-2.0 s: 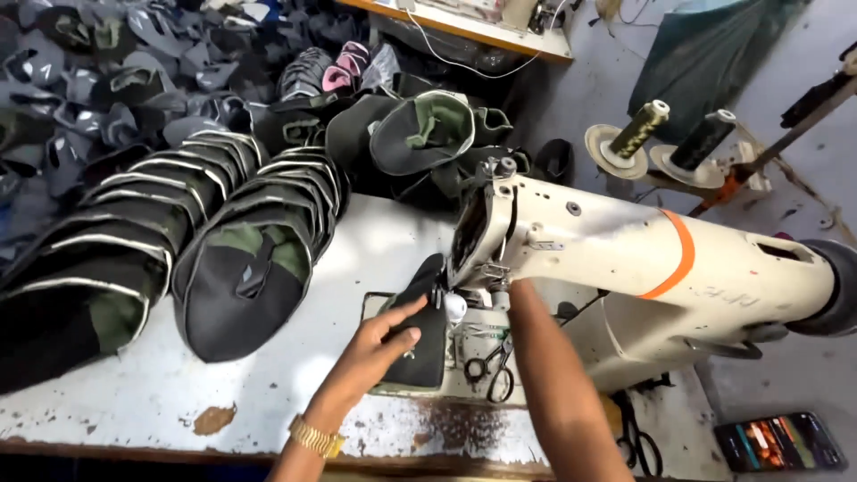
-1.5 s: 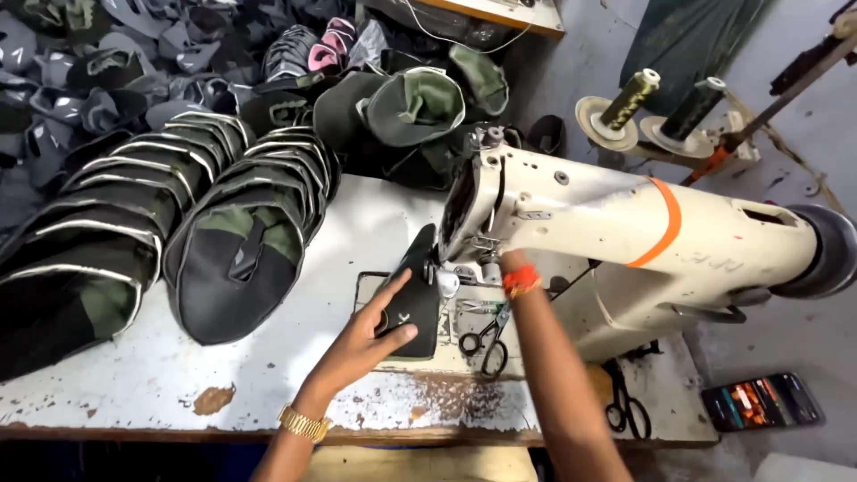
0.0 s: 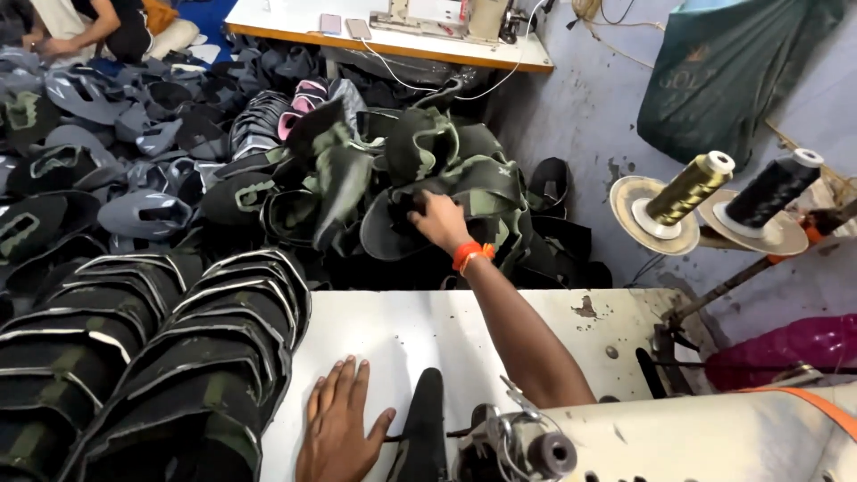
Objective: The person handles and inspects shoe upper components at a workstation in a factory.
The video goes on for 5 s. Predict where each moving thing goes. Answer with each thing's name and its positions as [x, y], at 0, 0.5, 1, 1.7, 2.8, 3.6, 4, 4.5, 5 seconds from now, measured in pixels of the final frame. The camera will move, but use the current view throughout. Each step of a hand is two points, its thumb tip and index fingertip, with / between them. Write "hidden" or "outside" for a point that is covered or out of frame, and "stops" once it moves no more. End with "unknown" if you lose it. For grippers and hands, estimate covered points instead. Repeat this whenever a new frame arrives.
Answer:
black and green shoe upper with white logo: [423, 431] [423, 431] [423, 431] [423, 431] [423, 431] outside outside outside outside
dark shoe upper with green lining: [408, 218] [495, 211] [407, 173] [426, 215] [413, 212] stops
left hand: [388, 412]/[362, 359] [389, 410]/[363, 358] [391, 407]/[363, 352] [384, 393]/[358, 351] [295, 350]/[288, 290] outside/[407, 475] outside [424, 472]/[429, 415] [370, 420]/[395, 422]
right hand: [410, 214]/[418, 201] [502, 235]/[525, 225] [420, 211]/[452, 202] [443, 287]/[461, 260] outside outside outside outside outside

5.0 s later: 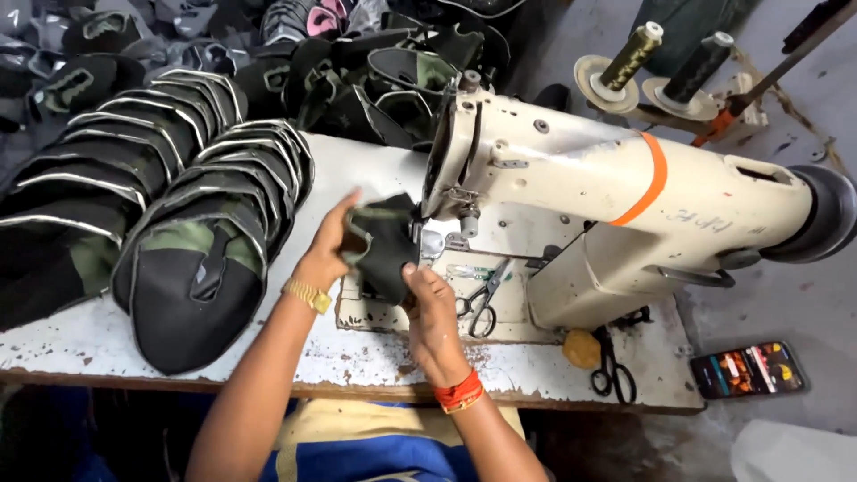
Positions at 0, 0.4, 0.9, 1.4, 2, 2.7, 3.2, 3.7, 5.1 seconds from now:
black and green shoe upper with white logo: [383, 245] [380, 281] [382, 277] [405, 101] stops
black and green shoe upper with heel stripe: [194, 295] [194, 295] [194, 295] [194, 295] [209, 275] [394, 304] [397, 274] [407, 274] [394, 281]
left hand: [359, 193]/[378, 203] [383, 255]/[363, 222] [387, 223]/[370, 205] [316, 179]/[275, 166] [221, 191]/[228, 196] [321, 392]/[280, 359] [431, 319]/[408, 265] [404, 291]/[406, 246] [399, 293]/[400, 242]
right hand: [409, 266]/[398, 270] [414, 267]/[406, 277] [408, 272]/[408, 293] [372, 332]/[370, 328] [378, 322]/[382, 321] [423, 330]/[414, 322] [429, 272]/[422, 281] [424, 270]/[433, 296] [445, 312]/[420, 293]

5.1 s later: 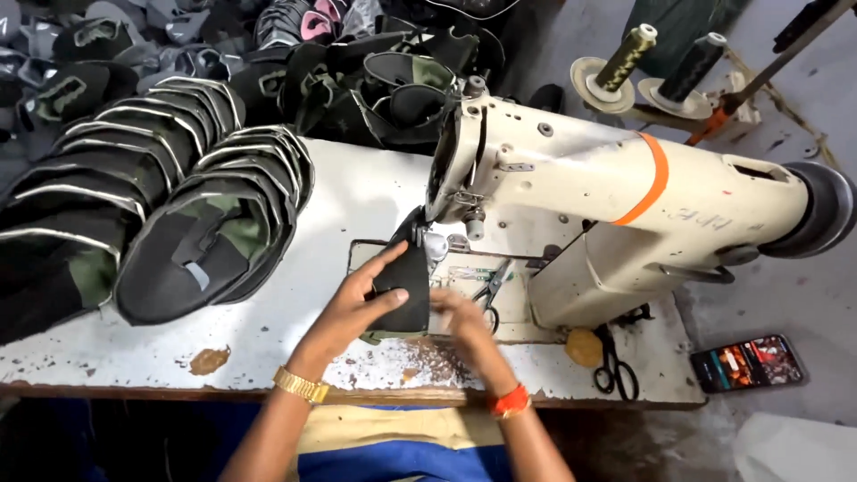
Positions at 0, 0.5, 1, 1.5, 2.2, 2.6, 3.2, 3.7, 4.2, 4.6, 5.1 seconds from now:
black and green shoe upper with heel stripe: [400, 284] [380, 293] [390, 262] [398, 302] [380, 238] [342, 250] stops
black and green shoe upper with gray tab: [190, 254] [190, 254] [190, 254] [190, 254] [190, 254] [164, 243] [294, 246] [353, 297] [378, 289] [405, 278] [399, 277]
left hand: [405, 296]/[405, 246] [396, 251]/[392, 208] [376, 212]/[383, 217] [391, 273]/[363, 242] [419, 212]/[401, 156] [249, 155]/[226, 162] [308, 320]/[314, 289] [290, 379]/[266, 338] [405, 340]/[369, 296] [418, 304]/[400, 260] [400, 288]/[402, 253]
right hand: [450, 313]/[425, 295] [384, 347]/[378, 342] [409, 290]/[398, 279] [421, 286]/[412, 276] [381, 334]/[378, 328] [367, 343]/[370, 333] [368, 346]/[348, 319] [398, 335]/[386, 305] [412, 306]/[405, 312] [427, 276]/[420, 280] [423, 282]/[418, 290]

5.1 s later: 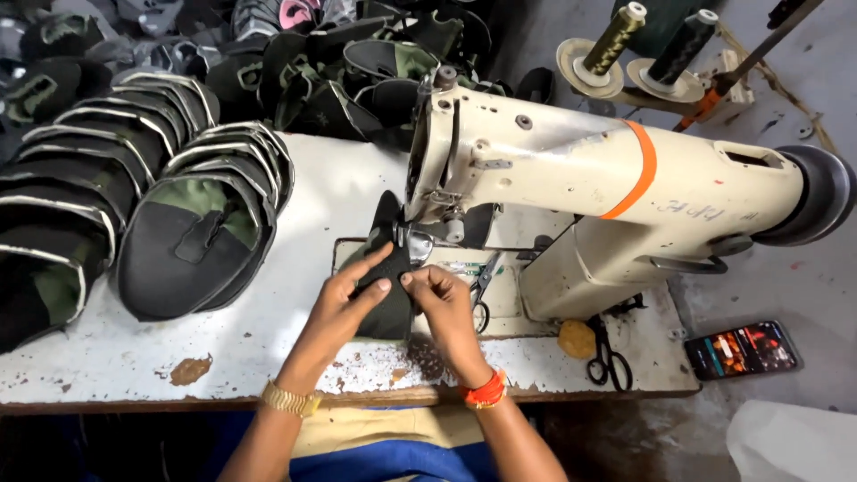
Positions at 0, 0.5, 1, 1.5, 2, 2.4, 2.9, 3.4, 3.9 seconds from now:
black and green shoe upper with heel stripe: [471, 224] [433, 110] [401, 14] hidden hidden hidden hidden hidden hidden
black and green shoe upper with gray tab: [386, 274] [369, 272] [367, 262] [369, 269] [356, 283] [360, 266] [356, 294] [405, 212] [346, 249]
black and green shoe upper: [188, 246] [188, 246] [188, 246] [188, 246] [188, 246] [188, 246] [188, 246] [188, 246] [153, 246]
left hand: [388, 286]/[389, 249] [379, 265]/[382, 235] [377, 271]/[379, 237] [373, 269]/[370, 217] [368, 231]/[364, 200] [327, 217]/[329, 200] [360, 257]/[336, 237] [397, 209]/[409, 162] [224, 155]/[197, 176]
right hand: [412, 278]/[407, 286] [443, 225]/[441, 198] [486, 83]/[501, 57] [372, 333]/[378, 335] [369, 325]/[354, 314] [385, 283]/[394, 307] [379, 276]/[374, 296] [360, 332]/[361, 332] [342, 344]/[345, 340]

